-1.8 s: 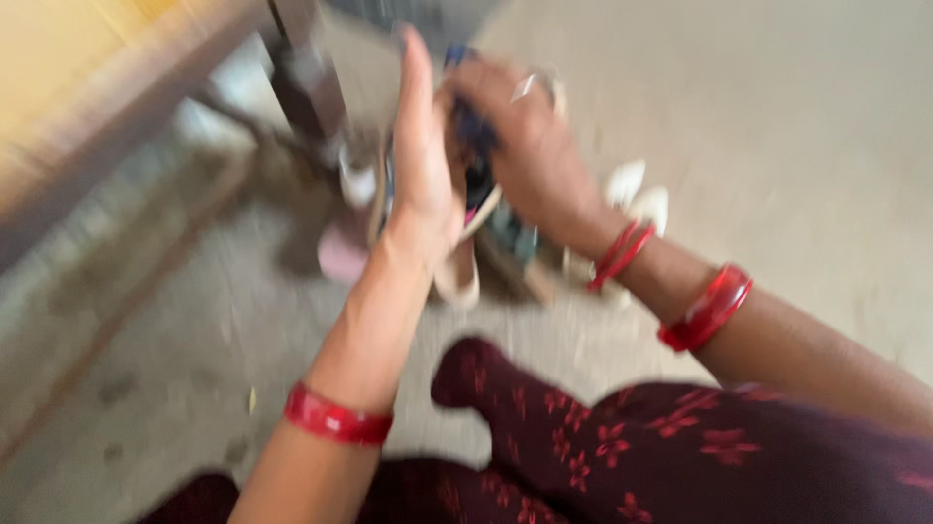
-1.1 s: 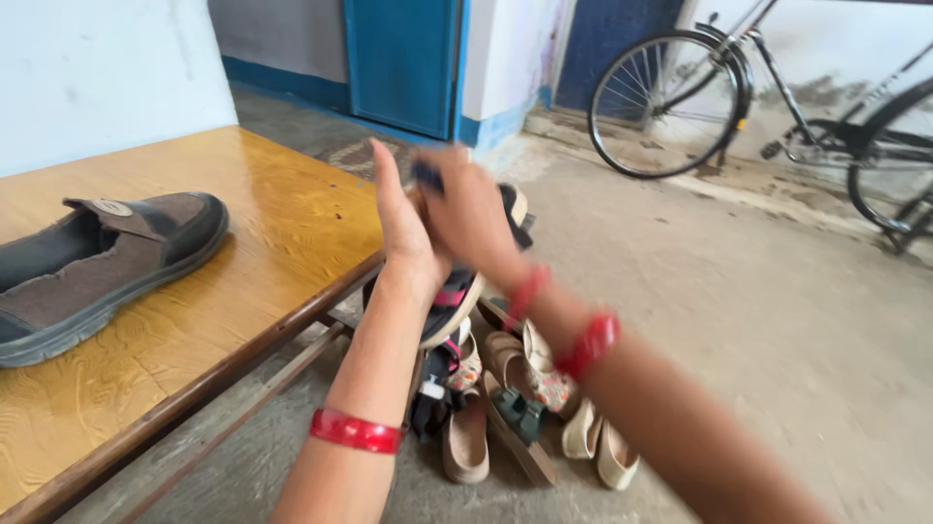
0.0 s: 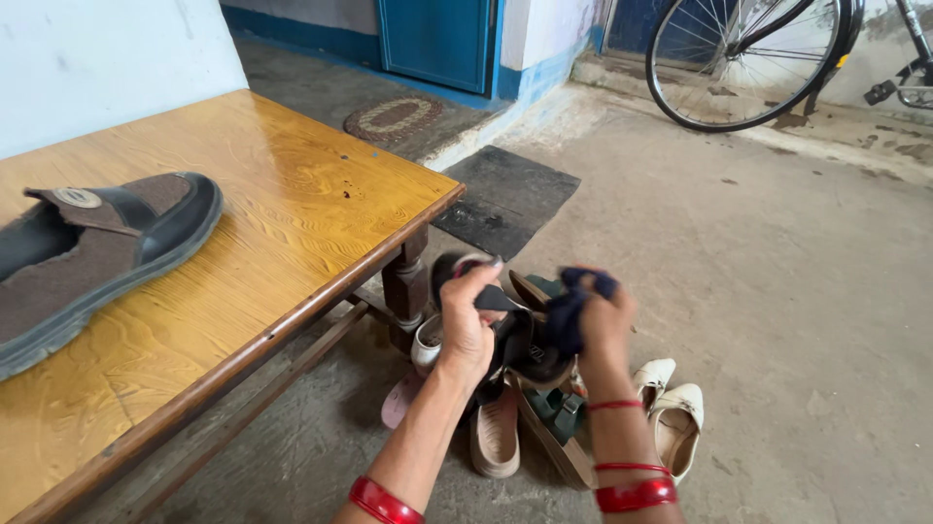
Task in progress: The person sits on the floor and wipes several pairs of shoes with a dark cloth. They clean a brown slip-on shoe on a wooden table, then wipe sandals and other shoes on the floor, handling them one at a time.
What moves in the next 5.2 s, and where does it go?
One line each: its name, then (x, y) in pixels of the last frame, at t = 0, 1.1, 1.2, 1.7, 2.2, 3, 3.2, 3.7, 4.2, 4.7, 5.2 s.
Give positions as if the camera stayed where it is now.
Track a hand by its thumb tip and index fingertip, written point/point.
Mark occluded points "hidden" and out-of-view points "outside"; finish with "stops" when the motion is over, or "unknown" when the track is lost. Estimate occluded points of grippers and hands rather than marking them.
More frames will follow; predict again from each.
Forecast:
black sandal with pink and white straps: (507, 327) (533, 280) (534, 280) (551, 291) (529, 265) (552, 324) (550, 328) (517, 333) (535, 329) (537, 312) (532, 304)
dark blue cloth: (574, 306) (540, 350) (544, 347) (629, 267) (578, 233) (541, 288) (558, 304) (551, 372) (560, 372) (569, 322) (577, 327)
left hand: (490, 265)/(482, 293) (536, 258)/(541, 237) (525, 261)/(535, 227) (519, 276)/(532, 247) (531, 277)/(535, 279) (489, 267)/(548, 250) (505, 283)/(554, 286) (515, 298)/(528, 328) (531, 305)/(538, 335) (534, 301)/(532, 340) (532, 296)/(521, 342)
right hand: (582, 278)/(569, 269) (540, 329)/(553, 271) (547, 323)/(554, 269) (639, 239)/(683, 205) (556, 223)/(566, 204) (534, 288)/(528, 254) (537, 283)/(547, 275) (553, 339)/(542, 315) (572, 350)/(557, 303) (575, 300)/(565, 278) (573, 318)/(581, 287)

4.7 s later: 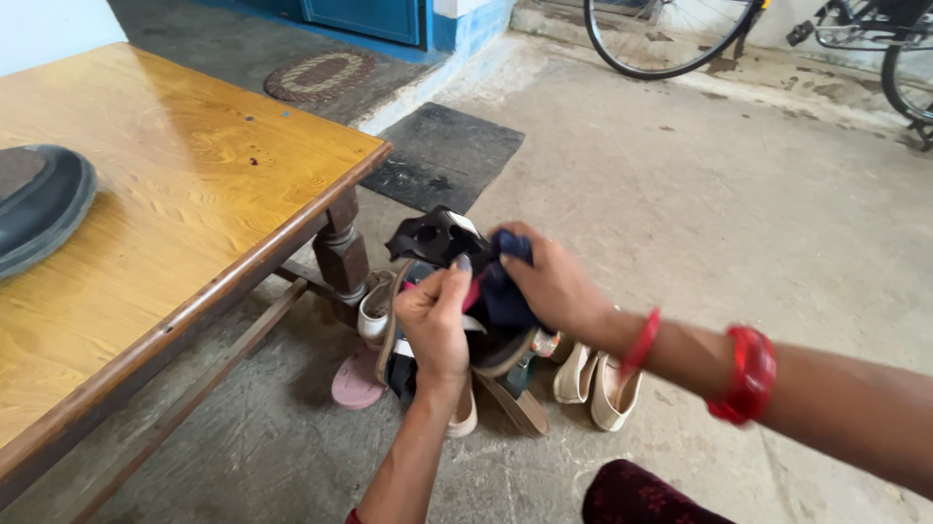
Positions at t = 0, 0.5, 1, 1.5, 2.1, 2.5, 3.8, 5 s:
black sandal with pink and white straps: (469, 277) (463, 268) (457, 271) (474, 272) (464, 270) (440, 259) (435, 259) (451, 253)
dark blue cloth: (506, 284) (512, 289) (507, 301) (539, 300) (519, 277) (532, 307) (539, 366) (533, 287)
left hand: (466, 265)/(466, 306) (462, 260)/(454, 309) (464, 264)/(466, 304) (378, 266)/(415, 261) (415, 255)/(468, 244) (394, 250)/(443, 241) (389, 251)/(428, 234) (417, 270)/(456, 237)
right hand: (510, 261)/(500, 239) (508, 280)/(515, 247) (500, 325)/(480, 297) (520, 306)/(507, 283) (511, 305)/(476, 291) (523, 316)/(505, 303) (516, 359)/(496, 338) (523, 302)/(532, 269)

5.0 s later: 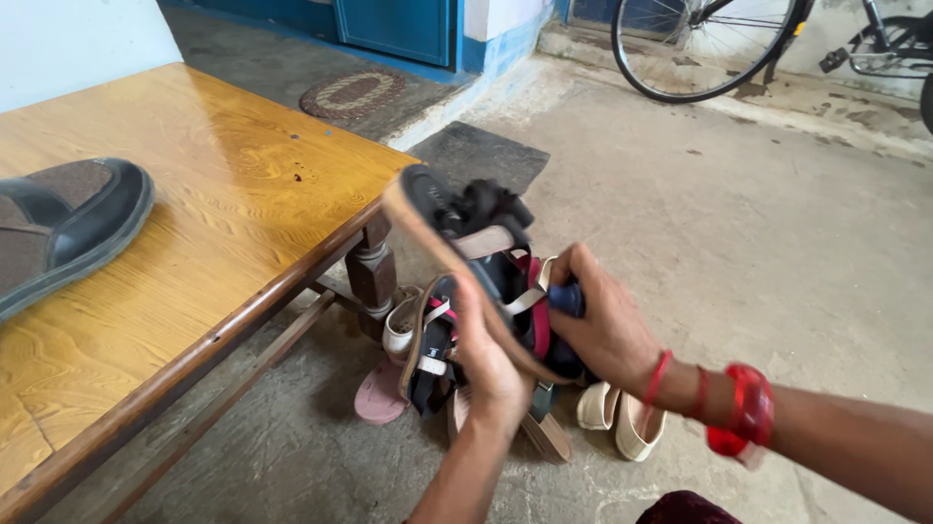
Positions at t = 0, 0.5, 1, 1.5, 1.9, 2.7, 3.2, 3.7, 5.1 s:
black sandal with pink and white straps: (484, 269) (500, 270) (480, 263) (493, 271) (504, 283) (530, 300) (520, 291) (508, 285) (561, 290)
dark blue cloth: (564, 306) (570, 333) (565, 317) (574, 272) (576, 284) (600, 263) (579, 283) (562, 267) (587, 185)
left hand: (452, 284)/(489, 254) (451, 256)/(512, 246) (442, 264)/(498, 250) (445, 261)/(500, 248) (452, 264)/(505, 253) (497, 274)/(511, 257) (486, 269)/(482, 247) (479, 276)/(470, 250) (524, 290)/(521, 251)
right hand: (553, 320)/(563, 288) (563, 330)/(565, 301) (546, 317)/(560, 283) (548, 287)/(566, 260) (545, 301)/(563, 281) (568, 267)/(577, 250) (554, 287)/(555, 266) (542, 285)/(548, 268) (574, 206)/(552, 186)

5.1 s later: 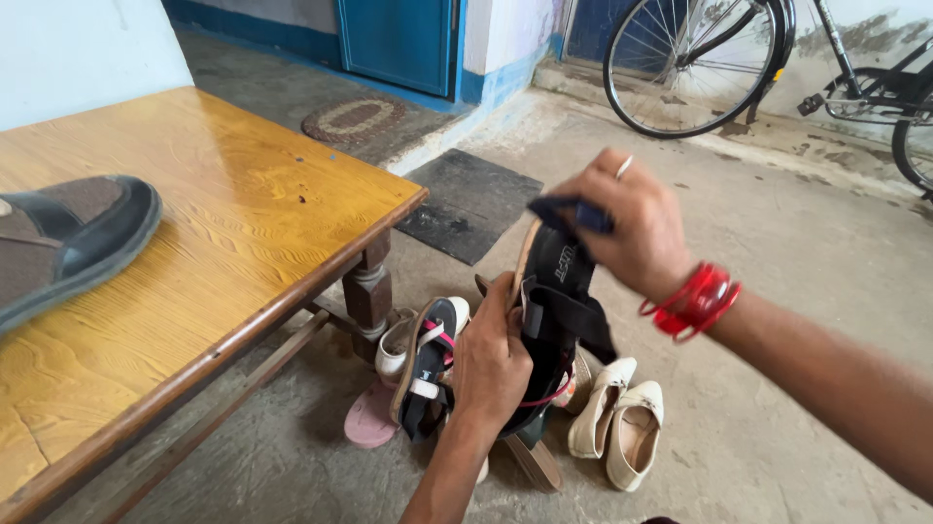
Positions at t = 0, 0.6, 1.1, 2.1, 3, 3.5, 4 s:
black sandal with pink and white straps: (551, 313) (520, 276) (532, 311) (512, 299) (465, 275) (494, 306) (508, 311)
dark blue cloth: (576, 214) (537, 132) (574, 293) (575, 255) (536, 349) (551, 370) (548, 303)
left hand: (516, 312)/(513, 275) (518, 257)/(502, 233) (542, 311)/(527, 271) (520, 293)/(503, 257) (470, 263)/(454, 230) (490, 266)/(495, 271) (514, 288)/(531, 297)
right hand: (564, 233)/(543, 214) (530, 122)/(543, 128) (566, 251)/(559, 247) (549, 247)/(535, 254) (548, 289)/(531, 296) (549, 287)/(528, 299) (569, 234)/(568, 250)

